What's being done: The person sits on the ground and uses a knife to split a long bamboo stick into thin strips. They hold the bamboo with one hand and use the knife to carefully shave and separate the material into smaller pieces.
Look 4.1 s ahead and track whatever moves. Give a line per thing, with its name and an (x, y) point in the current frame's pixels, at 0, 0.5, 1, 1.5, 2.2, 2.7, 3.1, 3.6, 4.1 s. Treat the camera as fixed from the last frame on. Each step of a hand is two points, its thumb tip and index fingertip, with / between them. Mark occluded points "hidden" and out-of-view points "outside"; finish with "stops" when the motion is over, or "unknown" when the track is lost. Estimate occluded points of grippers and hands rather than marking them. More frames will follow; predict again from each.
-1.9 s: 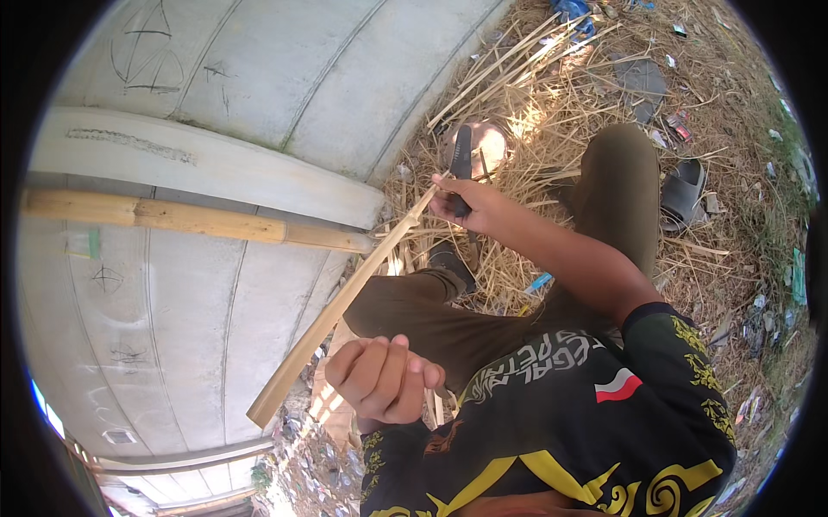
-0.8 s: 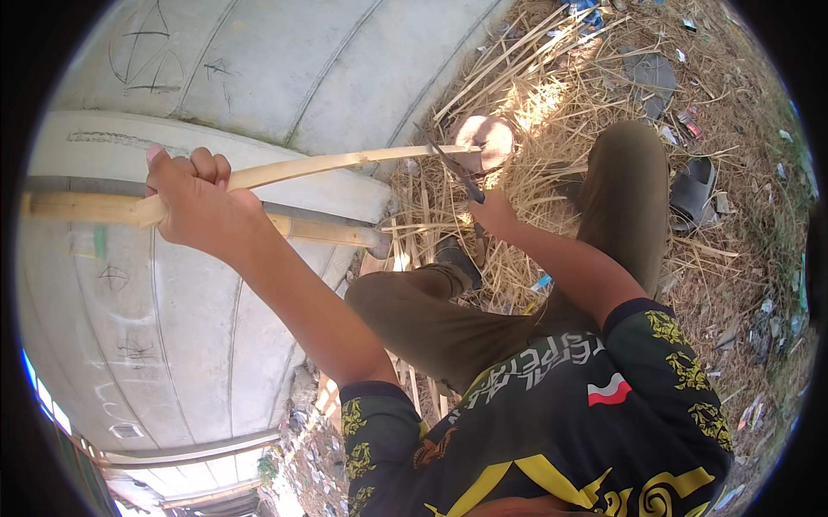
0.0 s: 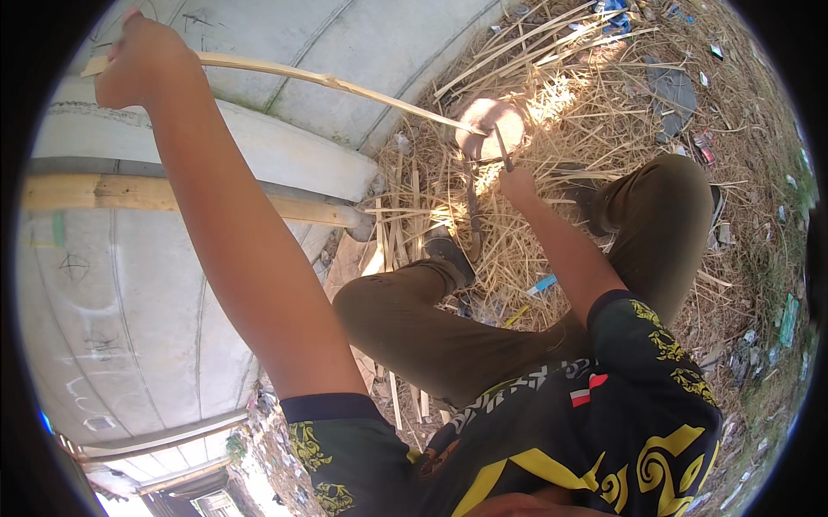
long bamboo strip: (323, 80) (341, 54) (314, 82) (329, 74) (333, 67) (324, 73) (316, 83) (325, 65) (318, 61)
black kitchen knife: (502, 146) (481, 143) (482, 39) (469, 118) (500, 106) (484, 153) (486, 69) (487, 95) (494, 148)
left hand: (150, 20)/(139, 48) (151, 8)/(137, 21) (134, 44)/(126, 53) (159, 14)/(146, 26) (145, 22)/(135, 36) (166, 20)/(146, 36) (116, 78)/(108, 84) (120, 23)/(124, 18) (95, 81)/(107, 43)
right hand: (501, 172)/(506, 182) (490, 172)/(501, 170) (461, 87)/(460, 92) (478, 151)/(480, 164) (489, 137)/(496, 146) (490, 179)/(496, 187) (467, 94)/(470, 100) (478, 134)/(481, 144) (495, 182)/(495, 190)

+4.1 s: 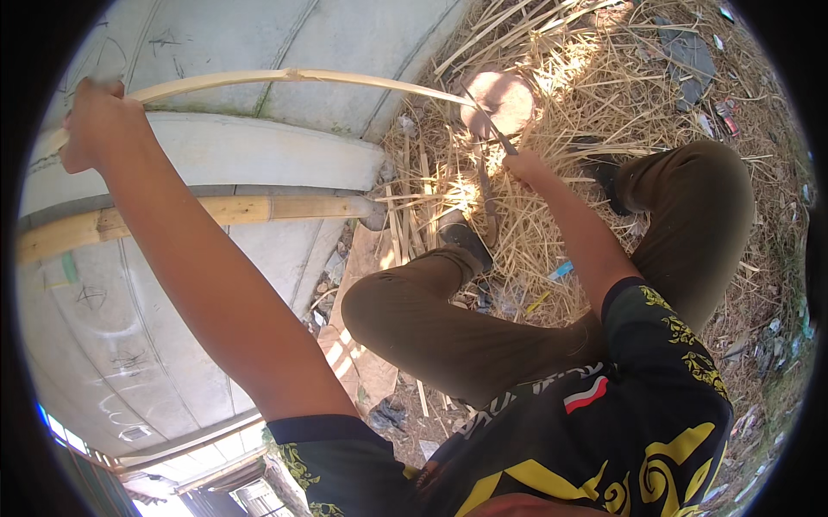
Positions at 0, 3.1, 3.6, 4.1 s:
long bamboo strip: (287, 75) hidden hidden (305, 81)
black kitchen knife: (498, 133) (511, 44) (522, 235) (521, 230)
right hand: (503, 169)/(504, 177) (485, 105)/(494, 118) (530, 284)/(536, 283) (490, 240)/(500, 239)

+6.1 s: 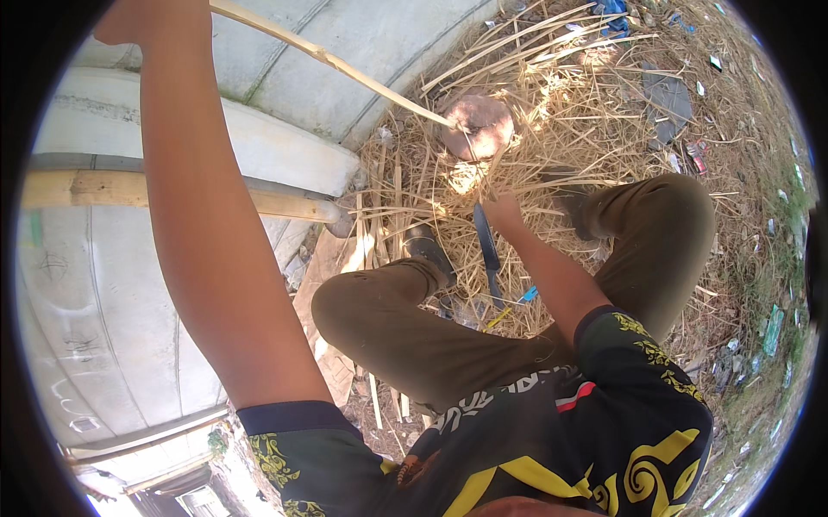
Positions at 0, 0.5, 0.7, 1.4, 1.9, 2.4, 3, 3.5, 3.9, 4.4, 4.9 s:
long bamboo strip: hidden (329, 47) (314, 61) (355, 225) (410, 79) (460, 157) (458, 464) (184, 318) (302, 273) (330, 257) (332, 222)
machete with a wooden handle: (477, 165) (506, 110) (490, 181) (550, 74) (679, 1) outside (529, 19) (505, 27) (531, 19) (534, 44) (510, 54)
right hand: (487, 193)/(494, 200) (477, 164)/(481, 173) (491, 213)/(499, 220) (497, 75)/(496, 78) outside/(607, 34) (439, 180)/(500, 157) (475, 115)/(487, 140) (482, 112)/(508, 138) (503, 103)/(520, 122) (504, 102)/(521, 119) (489, 105)/(505, 127)

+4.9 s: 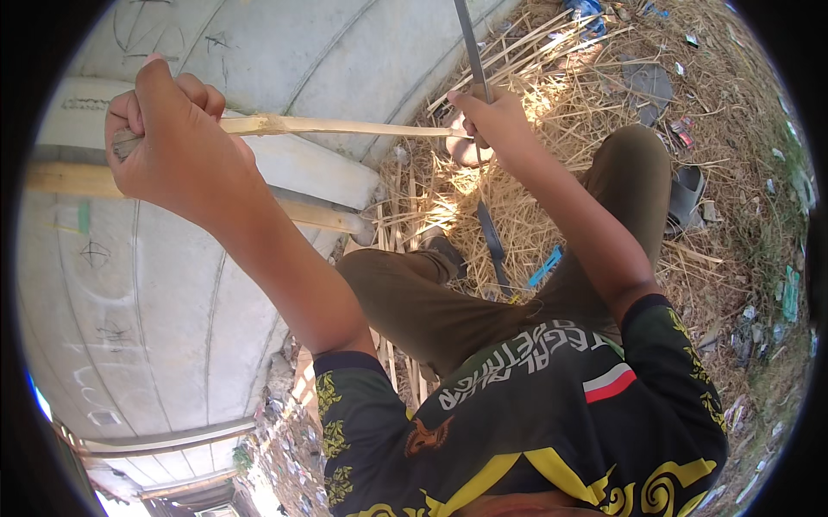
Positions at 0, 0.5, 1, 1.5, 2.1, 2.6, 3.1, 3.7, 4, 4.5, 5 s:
long bamboo strip: (330, 125) (330, 87) (336, 78) (323, 82) (321, 80) (339, 51) (326, 60) (312, 79) (273, 128) (243, 172) (296, 254)
machete with a wooden handle: (475, 62) (492, 89) (483, 69) (437, 78) (482, 74) (455, 123) (464, 150) (427, 90) (490, 169) (497, 181) (507, 197)
left hand: (169, 60)/(161, 125) (189, 14)/(180, 27) (194, 4)/(192, 17) (181, 18)/(175, 31) (209, 11)/(187, 32) outside outside (204, 17)/(180, 42) (88, 78)/(76, 109) (47, 180)/(50, 203) (190, 448)/(204, 457)
right hand: (451, 98)/(466, 112) (451, 136)/(461, 155) (462, 114)/(467, 133) (432, 115)/(447, 136) (447, 146)/(453, 153) (454, 152)/(464, 155) (468, 168)/(476, 173) (451, 143)/(461, 152) (489, 190)/(498, 195) (506, 208)/(512, 199) (501, 277)/(509, 273)

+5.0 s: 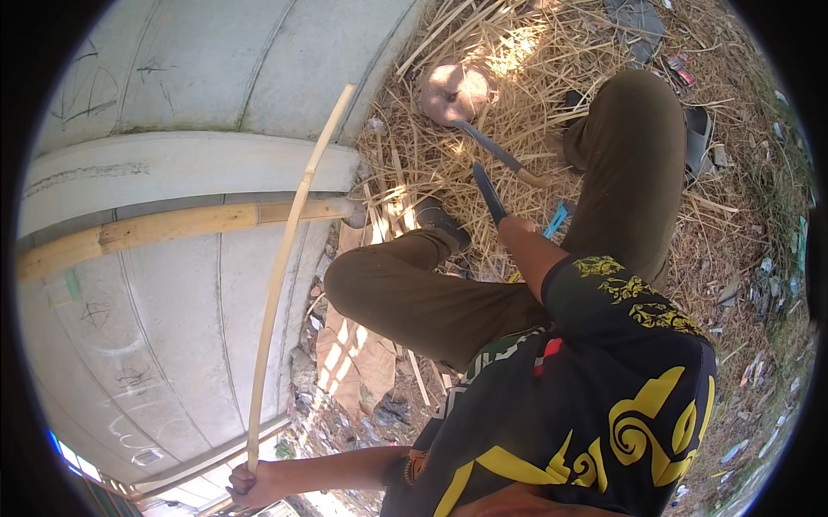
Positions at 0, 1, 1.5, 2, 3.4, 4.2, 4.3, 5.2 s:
long bamboo strip: (282, 258) (329, 238) (382, 225) (369, 212) (232, 276) (246, 177) (250, 186) (217, 190)
black kitchen knife: (493, 200) (493, 200) (493, 200) (485, 198) (487, 152) (357, 26) (452, 6) (385, 67)
blue utility cutter: (556, 220) (556, 220) (521, 233) (532, 238) stops
left hand: (225, 480)/(240, 485) (370, 412)/(379, 417) (378, 418)/(389, 413) (376, 409)/(394, 411) (97, 293)/(158, 301) unknown
right hand: (505, 239)/(513, 232) (553, 230)/(551, 226) (553, 227)/(548, 218) (506, 234)/(516, 229) (480, 157)/(482, 164) (375, 137)/(395, 160) (379, 141)/(398, 168) (427, 148)/(430, 157)

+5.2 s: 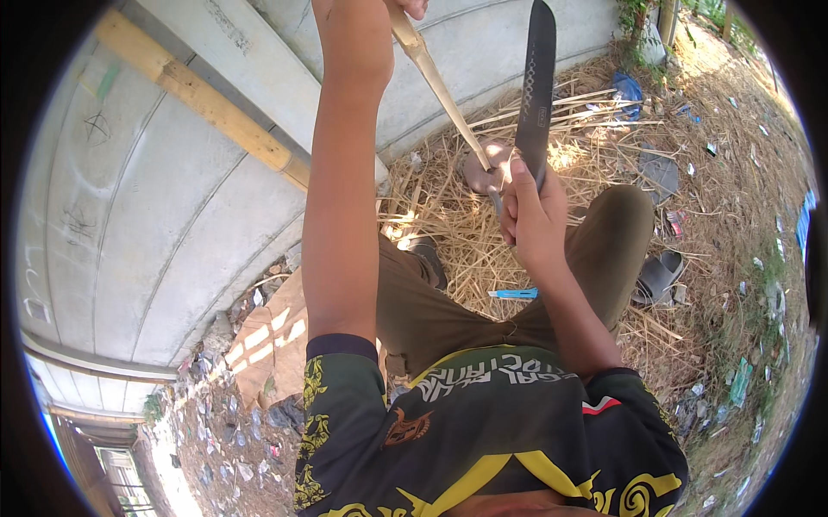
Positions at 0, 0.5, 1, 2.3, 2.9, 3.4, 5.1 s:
long bamboo strip: (440, 90) (448, 119) (441, 121) (446, 103) (443, 108) (446, 113) (453, 89)
black kitchen knife: (534, 110) (488, 119) (578, 72) (459, 117) (474, 79) (599, 59) (471, 94)
left hand: outside outside/(383, 13) outside/(382, 6) outside outside/(391, 4) outside/(402, 12) outside
right hand: (519, 162)/(510, 172) (489, 167)/(494, 187) (557, 120)/(547, 143) (504, 141)/(500, 167) (504, 120)/(515, 166) (612, 93)/(597, 138) (491, 123)/(496, 169)

